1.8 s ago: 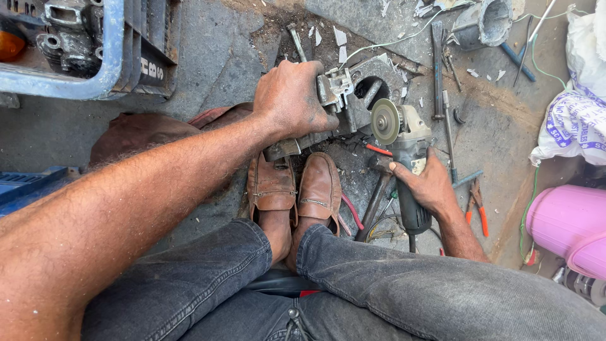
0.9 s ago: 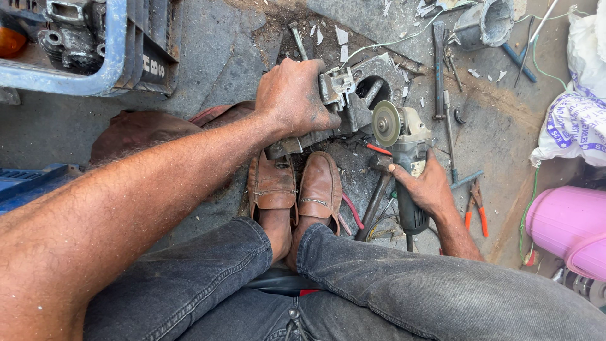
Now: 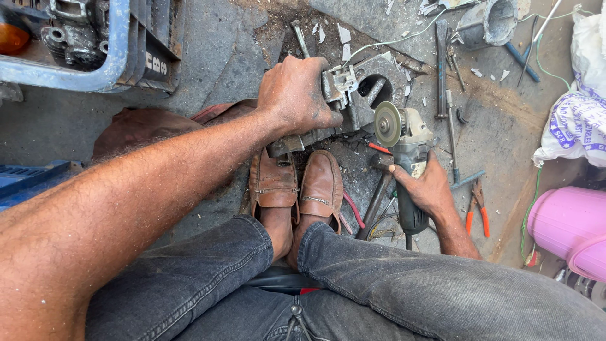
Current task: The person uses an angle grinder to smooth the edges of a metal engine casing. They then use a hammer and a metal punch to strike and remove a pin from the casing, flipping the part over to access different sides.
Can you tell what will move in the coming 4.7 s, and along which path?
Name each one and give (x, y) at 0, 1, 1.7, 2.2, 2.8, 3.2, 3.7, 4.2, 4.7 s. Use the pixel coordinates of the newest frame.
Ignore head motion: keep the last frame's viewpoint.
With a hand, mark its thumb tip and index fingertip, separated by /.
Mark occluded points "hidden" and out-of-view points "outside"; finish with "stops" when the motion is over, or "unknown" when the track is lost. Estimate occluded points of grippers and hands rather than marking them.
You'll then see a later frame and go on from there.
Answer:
grey angle grinder: (410, 165) (406, 168) (409, 164) (402, 161) (399, 163) stops
left hand: (334, 119)/(321, 85) (334, 115)/(323, 78) (338, 101)/(306, 73) (338, 102)/(308, 76) (337, 103)/(310, 76) (336, 105)/(312, 75) (338, 106)/(315, 75) (337, 104)/(319, 70) (337, 103)/(319, 70)
right hand: (393, 169)/(414, 152) (389, 173)/(411, 152) (395, 165)/(412, 149) (388, 164)/(406, 150) (386, 164)/(407, 151) (385, 162)/(407, 150) (385, 163)/(405, 145) (385, 163)/(402, 148) (383, 165)/(402, 149)

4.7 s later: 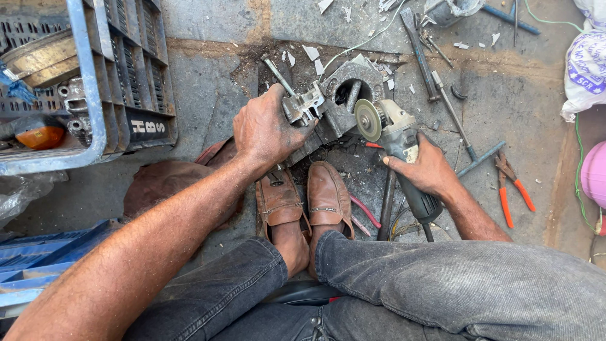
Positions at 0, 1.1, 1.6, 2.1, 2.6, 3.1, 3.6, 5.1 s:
grey angle grinder: (402, 154) (401, 155) (401, 160) (398, 163) (399, 156) (396, 149) (398, 175) (413, 180)
metal engine casing: (307, 122) (306, 124) (308, 124) (306, 124) (308, 122) (307, 125) (308, 123) (287, 129)
left hand: (314, 121)/(291, 97) (316, 121)/(293, 96) (316, 124)/(291, 101) (315, 123)/(291, 100) (315, 125)/(291, 102) (315, 124)/(292, 99) (316, 121)/(294, 93) (278, 113)/(240, 76)
right hand: (387, 162)/(405, 139) (385, 163)/(407, 141) (385, 168)/(415, 149) (383, 172)/(408, 153) (383, 165)/(407, 143) (380, 158)/(404, 138) (386, 185)/(405, 163) (404, 186)/(406, 173)

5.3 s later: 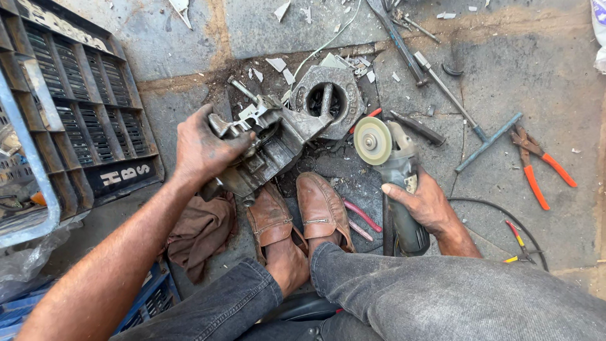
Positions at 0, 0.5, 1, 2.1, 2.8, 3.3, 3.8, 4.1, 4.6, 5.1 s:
grey angle grinder: (398, 178) (382, 159) (418, 161) (414, 168) (415, 165) (422, 164) (408, 153) (405, 147) (413, 134) (397, 113)
metal engine casing: (262, 145) (270, 142) (276, 172) (276, 180) (292, 190) (283, 127) (275, 117) (277, 122) (297, 125) (302, 126)
left hand: (250, 137)/(226, 118) (276, 158)/(244, 148) (301, 228)/(298, 205) (260, 179)/(249, 162) (264, 169)/(264, 157) (256, 153)/(243, 98) (257, 155)/(243, 89) (267, 169)/(249, 95) (297, 166)/(290, 103) (297, 168)/(296, 107)
right hand: (384, 189)/(397, 167) (368, 172)/(385, 142) (405, 168)/(414, 157) (400, 174)/(414, 160) (402, 172)/(414, 158) (407, 169)/(421, 156) (392, 160)/(412, 138) (387, 156)/(410, 127) (398, 145)/(415, 125) (381, 124)/(391, 108)

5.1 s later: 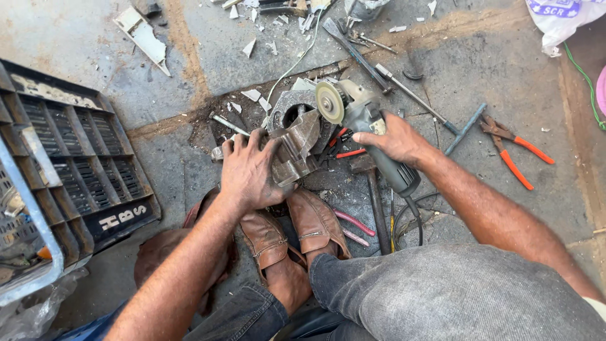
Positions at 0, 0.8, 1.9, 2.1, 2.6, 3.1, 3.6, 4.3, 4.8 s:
right hand: (355, 139)/(363, 123) (353, 133)/(361, 120) (350, 140)/(361, 121) (350, 142)/(362, 125) (350, 145)/(365, 122) (350, 148)/(363, 128) (353, 148)/(366, 128) stops

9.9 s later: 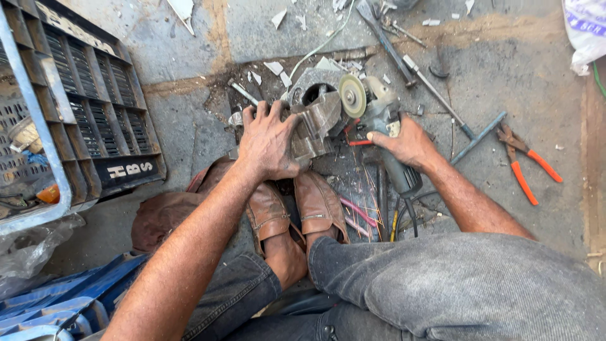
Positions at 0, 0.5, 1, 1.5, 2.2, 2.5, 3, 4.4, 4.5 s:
grey angle grinder: (383, 125) (412, 111) (402, 124) (403, 123) (401, 122) (401, 123) (398, 124) stops
metal engine casing: (299, 131) (298, 130) (308, 150) (310, 150) (309, 150) stops
left hand: (298, 169)/(295, 117) (288, 171)/(296, 111) (310, 182)/(315, 142) (313, 176)/(316, 145) (314, 176)/(315, 144) (312, 175)/(315, 145) (311, 178)/(314, 146) (307, 179)/(313, 146) (307, 180)/(313, 147)
right hand: (372, 140)/(385, 127) (398, 124)/(406, 110) (392, 136)/(402, 116) (392, 136)/(403, 117) (390, 136)/(400, 119) (390, 137)/(399, 119) (388, 139)/(398, 120) stops

